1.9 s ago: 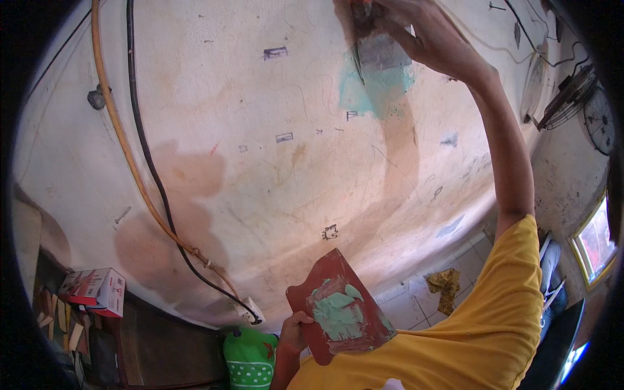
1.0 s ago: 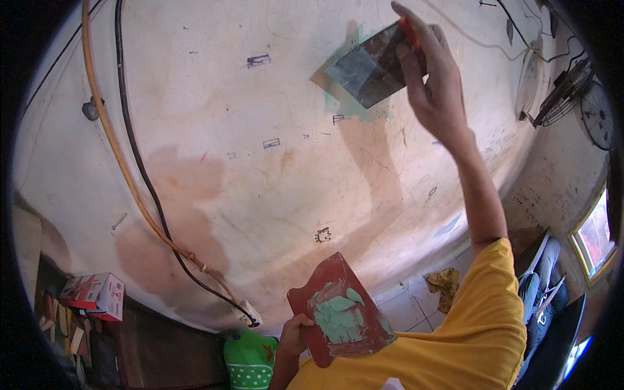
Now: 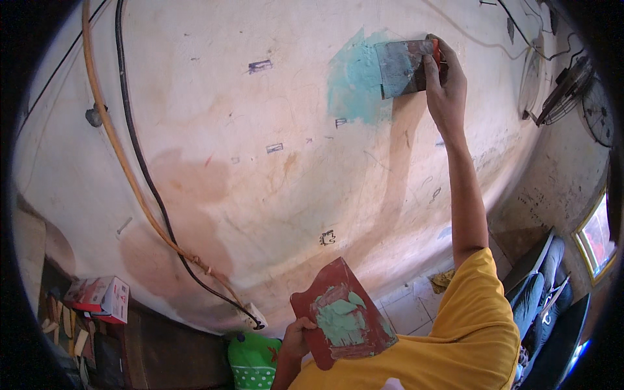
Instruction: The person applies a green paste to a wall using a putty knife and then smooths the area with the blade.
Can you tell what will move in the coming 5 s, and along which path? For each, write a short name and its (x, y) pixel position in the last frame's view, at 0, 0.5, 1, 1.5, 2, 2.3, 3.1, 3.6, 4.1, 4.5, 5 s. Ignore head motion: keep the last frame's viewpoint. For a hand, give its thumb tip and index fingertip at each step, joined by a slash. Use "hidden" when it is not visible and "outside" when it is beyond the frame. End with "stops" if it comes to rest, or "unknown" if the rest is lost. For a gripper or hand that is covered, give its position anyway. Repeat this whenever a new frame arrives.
metal putty knife with orange grip: (408, 67) (477, 60) (431, 96) (406, 74) (358, 72) (329, 83) (407, 76) (332, 87) (428, 121) (430, 113) (399, 94)
wide red scraper holding green paste: (341, 315) (340, 315) (329, 317) (311, 322) (310, 322) (307, 321) (307, 322) (306, 322) (307, 321) (308, 322) (303, 323)
left hand: (311, 326)/(324, 315) (311, 326)/(322, 315) (297, 324)/(314, 314) (281, 325)/(294, 320) (281, 324)/(294, 318) (275, 323)/(291, 317) (277, 320)/(291, 313) (276, 322)/(291, 315) (274, 321)/(290, 315) (274, 322)/(291, 316) (269, 323)/(287, 316)
right hand: (428, 57)/(432, 41) (499, 71)/(501, 62) (445, 97)/(452, 98) (414, 72)/(420, 79) (358, 74)/(366, 79) (323, 91)/(333, 93) (416, 73)/(421, 78) (330, 103)/(335, 104) (442, 129)/(455, 129) (450, 103)/(457, 107) (415, 75)/(425, 80)

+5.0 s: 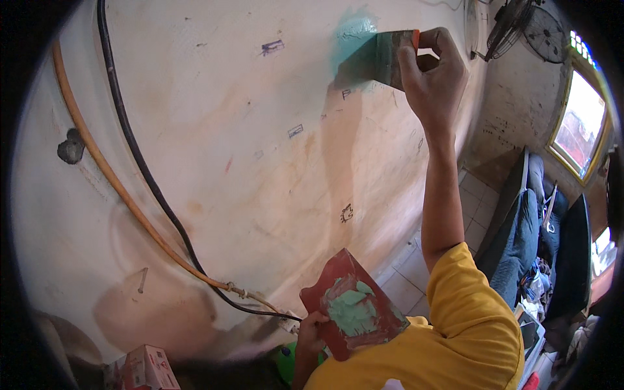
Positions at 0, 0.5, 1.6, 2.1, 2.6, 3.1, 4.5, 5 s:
metal putty knife with orange grip: (395, 58) (349, 50) (381, 46) (344, 72) (407, 85) (379, 21) (392, 100) (422, 206)
wide red scraper holding green paste: (351, 306) (351, 305) (356, 303) (356, 302) (359, 300) (360, 303) (364, 298) (374, 294)
left hand: (320, 321)/(333, 306) (322, 318)/(334, 305) (326, 315)/(339, 304) (326, 315)/(337, 304) (331, 312)/(342, 303) (332, 316)/(343, 304) (334, 309)/(348, 299) (336, 304)/(350, 288)
right hand: (406, 40)/(414, 43) (364, 33)/(370, 26) (390, 41)/(395, 36) (346, 94)/(350, 85) (430, 91)/(444, 73) (402, 36)/(400, 35) (404, 127)/(410, 128) (448, 197)/(449, 180)

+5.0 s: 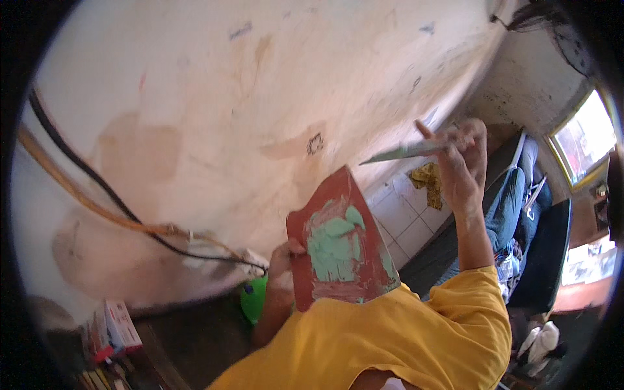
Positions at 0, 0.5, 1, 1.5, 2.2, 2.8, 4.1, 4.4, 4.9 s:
metal putty knife with orange grip: (409, 151) (389, 191) (394, 167) (368, 194) (371, 200) (358, 167) outside outside outside
wide red scraper holding green paste: (338, 244) (320, 241) (327, 218) (314, 241) (310, 239) (334, 252) (315, 245) (318, 247) (318, 241)
left hand: (294, 250)/(312, 233) (281, 257)/(291, 229) (297, 251)/(302, 229) (288, 274)/(291, 257) (290, 271)/(289, 240) (304, 271)/(316, 235) (288, 278)/(289, 269) (293, 273)/(292, 273) (287, 264)/(295, 262)
right hand: (446, 148)/(451, 128) (424, 195)/(425, 210) (389, 131)/(381, 138) (357, 165)/(360, 173) (361, 174)/(360, 180) (393, 167)/(376, 173) outside outside outside

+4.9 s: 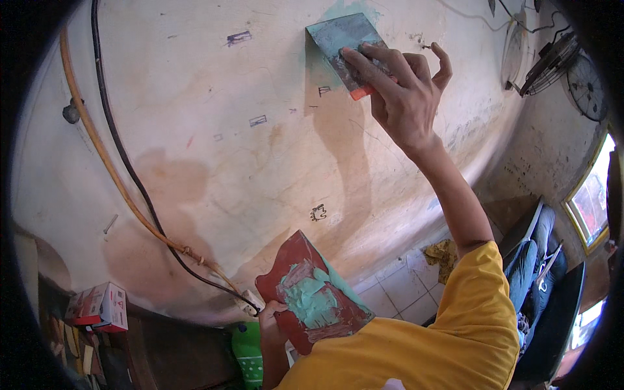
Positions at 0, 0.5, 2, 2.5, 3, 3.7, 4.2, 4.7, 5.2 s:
metal putty knife with orange grip: (351, 53) (355, 75) (373, 129) (364, 109) (363, 89) (396, 192) (359, 276) (356, 210) (358, 231)
wide red scraper holding green paste: (310, 293) (314, 293) (302, 297) (302, 298) (304, 299) (307, 297) (300, 302) (309, 300) (316, 310)
left hand: (279, 307)/(286, 306) (281, 305)/(294, 297) (274, 304)/(285, 296) (274, 302)/(284, 294) (274, 303)/(286, 297) (274, 300)/(282, 293) (264, 301)/(290, 285) (274, 293)/(290, 280) (285, 292)/(307, 288)
right hand: (371, 71)/(350, 52) (372, 96)/(352, 78) (388, 136)/(388, 132) (376, 119)/(376, 115) (378, 98)/(374, 93) (416, 204)/(411, 186) (377, 289)/(369, 282) (361, 188)/(354, 173) (352, 212)/(343, 206)

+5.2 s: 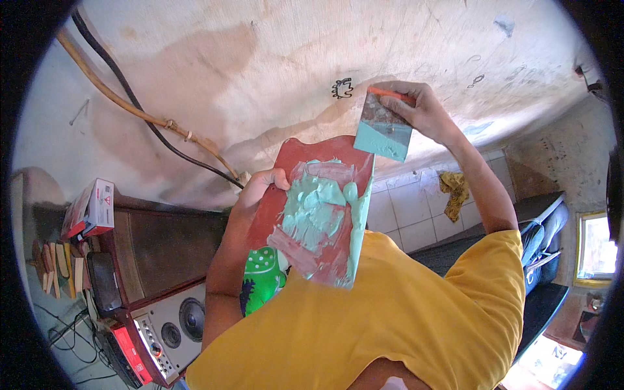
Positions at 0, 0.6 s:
metal putty knife with orange grip: (386, 125) (374, 182)
wide red scraper holding green paste: (315, 209) (317, 195)
right hand: (383, 100)/(374, 90) (367, 161)/(358, 152)

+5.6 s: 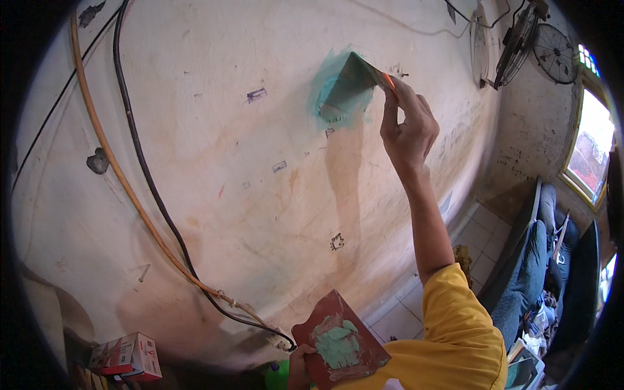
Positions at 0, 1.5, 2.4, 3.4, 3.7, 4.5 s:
metal putty knife with orange grip: (369, 74) (325, 105) (324, 140) (331, 91) (340, 96) (346, 94)
wide red scraper holding green paste: (337, 341) (334, 341) (344, 343) (368, 325) (382, 313) (387, 305)
left hand: (310, 349)/(324, 341) (307, 349)/(318, 337) (313, 351)/(331, 339) (342, 339)/(352, 331) (360, 328)/(368, 317) (369, 321)/(373, 310)
right hand: (393, 90)/(390, 78) (323, 139)/(319, 110) (355, 179)/(345, 155) (357, 111)/(334, 107) (366, 113)/(347, 110) (362, 111)/(352, 104)

